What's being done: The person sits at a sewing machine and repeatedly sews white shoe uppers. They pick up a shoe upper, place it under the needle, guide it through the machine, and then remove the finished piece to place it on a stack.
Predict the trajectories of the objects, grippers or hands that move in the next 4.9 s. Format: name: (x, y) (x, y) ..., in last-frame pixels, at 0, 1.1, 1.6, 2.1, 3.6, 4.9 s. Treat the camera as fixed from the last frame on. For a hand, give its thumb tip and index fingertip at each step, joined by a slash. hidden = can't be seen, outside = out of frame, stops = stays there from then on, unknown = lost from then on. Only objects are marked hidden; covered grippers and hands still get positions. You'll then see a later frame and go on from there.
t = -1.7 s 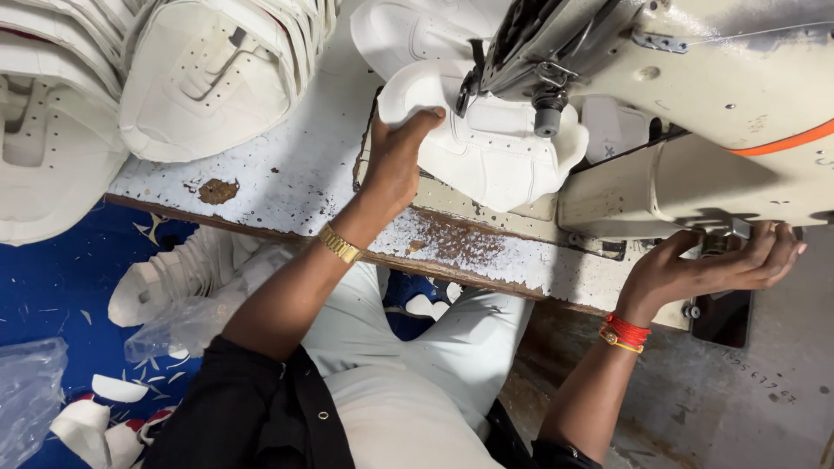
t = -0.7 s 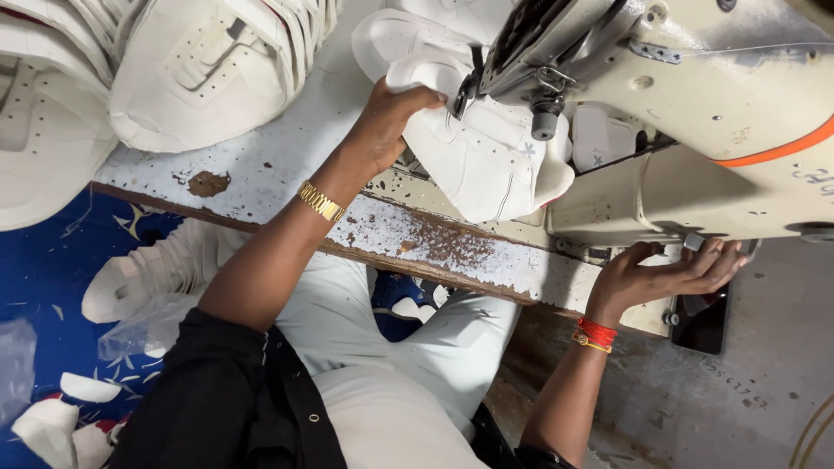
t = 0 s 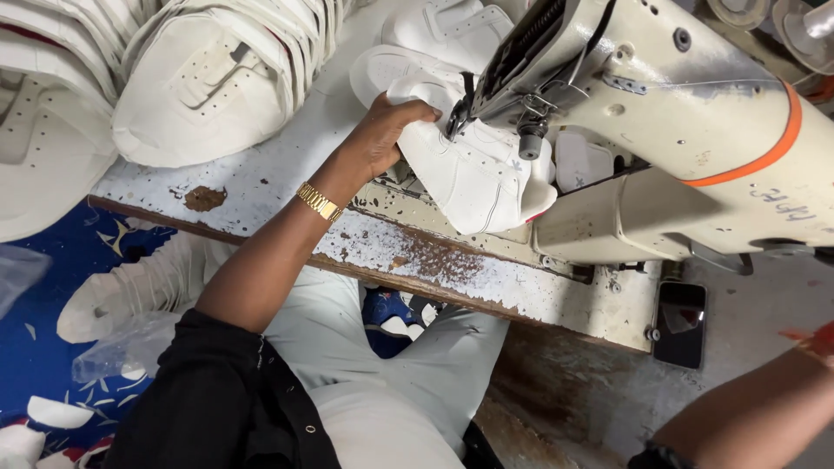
white shoe upper: (469, 159) (411, 56) (434, 86) (460, 54) (452, 81) (452, 81)
white shoe upper: (202, 89) (202, 89) (202, 89) (202, 89) (348, 209) (402, 257)
white shoe tongue: hidden (530, 177) (530, 177) (530, 177) (508, 265) (433, 267)
left hand: (434, 114)/(437, 114) (398, 136)/(398, 131) (418, 146)/(425, 125) (427, 128)/(431, 116) (315, 250)/(317, 212) (361, 251)/(367, 233)

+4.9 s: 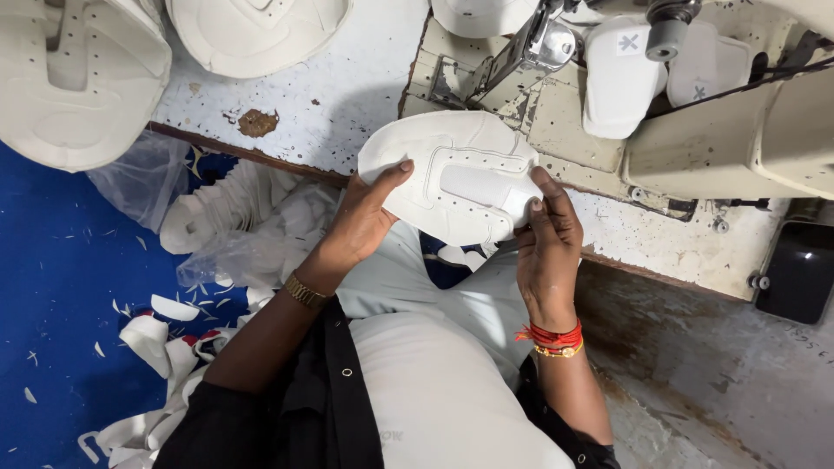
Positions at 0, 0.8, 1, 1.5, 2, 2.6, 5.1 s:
white shoe upper: (450, 176) (444, 171) (443, 175) (474, 181) (536, 176) (554, 86) (565, 44)
white shoe tongue: (489, 190) (474, 187) (469, 190) (498, 188) (559, 190) (586, 96) (589, 18)
left hand: (405, 169)/(413, 147) (400, 173)/(398, 145) (397, 173)/(399, 147) (417, 159)/(416, 133) (469, 150)/(468, 115) (488, 63)/(475, 33) (499, 42)/(485, 16)
right hand: (534, 203)/(537, 173) (508, 198)/(534, 153) (507, 198)/(530, 157) (530, 199)/(554, 153) (570, 240)/(613, 179) (602, 148)/(658, 70) outside

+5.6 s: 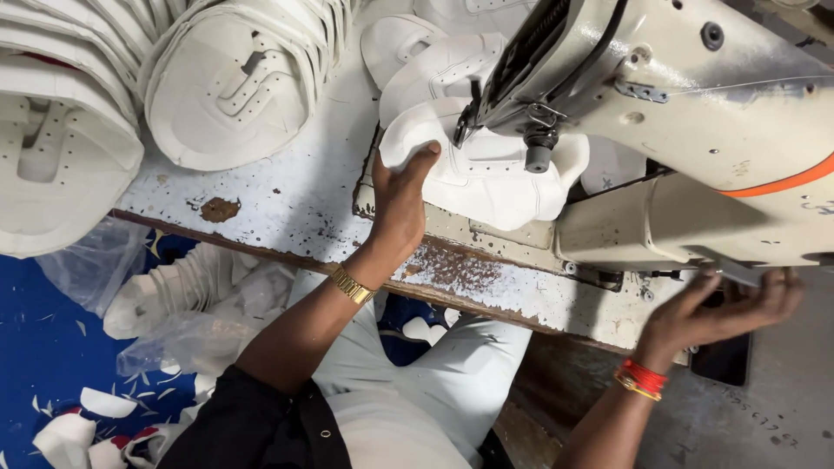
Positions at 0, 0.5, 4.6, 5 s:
white shoe upper: (485, 167) (492, 166) (465, 31) (465, 31)
white shoe tongue: (499, 147) (507, 150) (505, 14) (505, 14)
white shoe tongue: (592, 218) (592, 218) (592, 218) (549, 198)
grey metal sewing machine lever: (732, 271) (756, 271) (752, 287) (752, 287)
left hand: (434, 153)/(420, 130) (444, 149)/(432, 127) (395, 152)/(400, 117) (387, 181)/(381, 142)
right hand: (715, 273)/(769, 272) (715, 283)/(796, 276) outside (505, 189)/(560, 162)

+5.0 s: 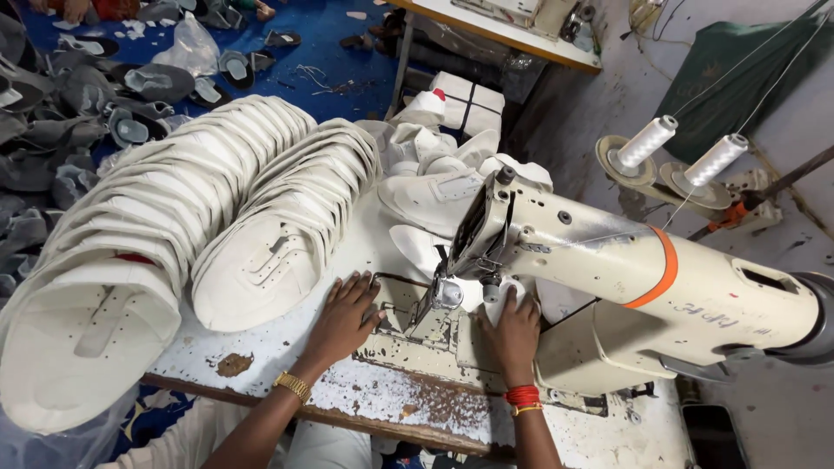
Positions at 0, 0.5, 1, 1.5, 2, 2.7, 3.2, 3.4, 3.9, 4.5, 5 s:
white shoe upper: (258, 274) (258, 274) (256, 272) (260, 294) (296, 352) (396, 377) (405, 367) (409, 365) (406, 372) stops
white shoe tongue: (503, 302) (505, 303) (510, 400) (454, 421) (445, 409) (527, 382) (495, 390) (478, 388) (443, 385) (429, 382) (424, 381)
left hand: (382, 311)/(376, 282) (380, 313)/(373, 286) (285, 298)/(269, 267) (303, 326)/(283, 286) (318, 446)/(335, 362) (346, 375)/(364, 354) (377, 361)/(382, 347) (385, 362)/(386, 344) (384, 368)/(386, 350) (377, 369)/(377, 351) (375, 371)/(373, 351)
right hand: (478, 312)/(516, 286) (486, 314)/(514, 288) (516, 404)/(542, 362) (486, 413)/(496, 403) (473, 428)/(475, 408) (558, 410)/(578, 376) (525, 403)/(531, 373) (502, 396)/(506, 366) (475, 393)/(474, 365) (458, 390)/(464, 362) (450, 388)/(463, 352)

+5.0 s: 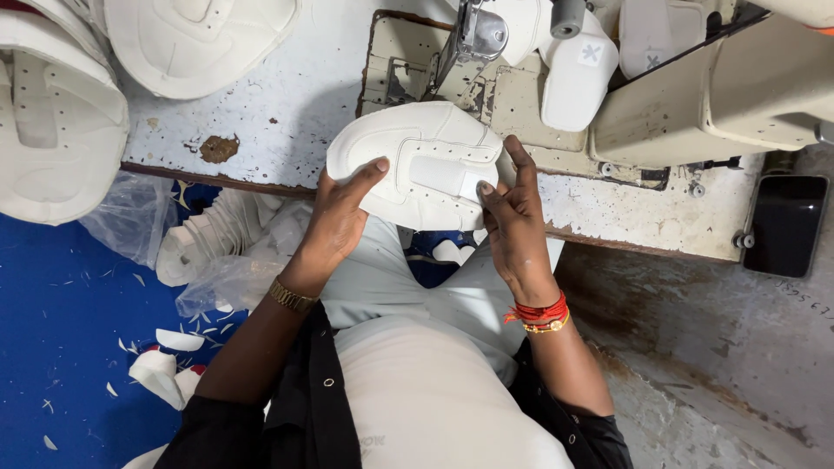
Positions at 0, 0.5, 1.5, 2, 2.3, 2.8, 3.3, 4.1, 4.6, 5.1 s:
white shoe upper: (417, 165) (412, 169) (484, 60) (494, 45) (488, 52) (484, 49) (490, 50) (485, 55) (487, 51) (476, 50)
white shoe tongue: (451, 177) (446, 177) (527, 36) (529, 25) (518, 32) (516, 25) (520, 27) (517, 35) (520, 32) (510, 18)
grey metal sewing machine lever: outside outside outside outside outside (817, 150) (827, 140) (787, 158) outside outside
left hand: (384, 168)/(383, 140) (377, 171)/(378, 149) (446, 41)/(433, 9) (448, 53)/(436, 24) (442, 53)/(427, 28) (440, 53)/(427, 24) (440, 19)/outside (438, 3)/outside outside (428, 13)/(406, 1)
right hand: (484, 187)/(507, 139) (476, 210)/(498, 146) (576, 70)/outside (632, 77)/(660, 15) (771, 159)/outside (760, 133)/outside (764, 157)/outside (724, 164)/(812, 142) unknown

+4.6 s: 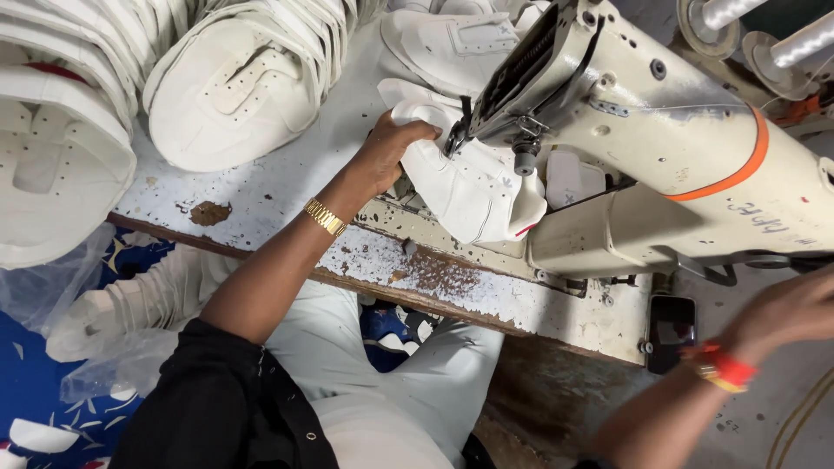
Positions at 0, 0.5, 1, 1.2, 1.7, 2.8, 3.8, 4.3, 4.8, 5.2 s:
white shoe upper: (467, 179) (459, 177) (441, 89) (430, 97) (421, 127) (438, 96) stops
white shoe tongue: (489, 169) (483, 161) (467, 83) (455, 87) (436, 107) (447, 70) stops
dark sewing machine handwheel: hidden hidden outside outside outside outside (819, 247) stops
left hand: (435, 130)/(439, 120) (426, 147)/(406, 135) (421, 80)/(412, 74) (403, 96)/(394, 76) (394, 189)/(400, 189) (386, 187)/(394, 167) (355, 191)/(362, 171) (365, 199)/(371, 183) (361, 202)/(367, 186) (348, 191)/(352, 168)

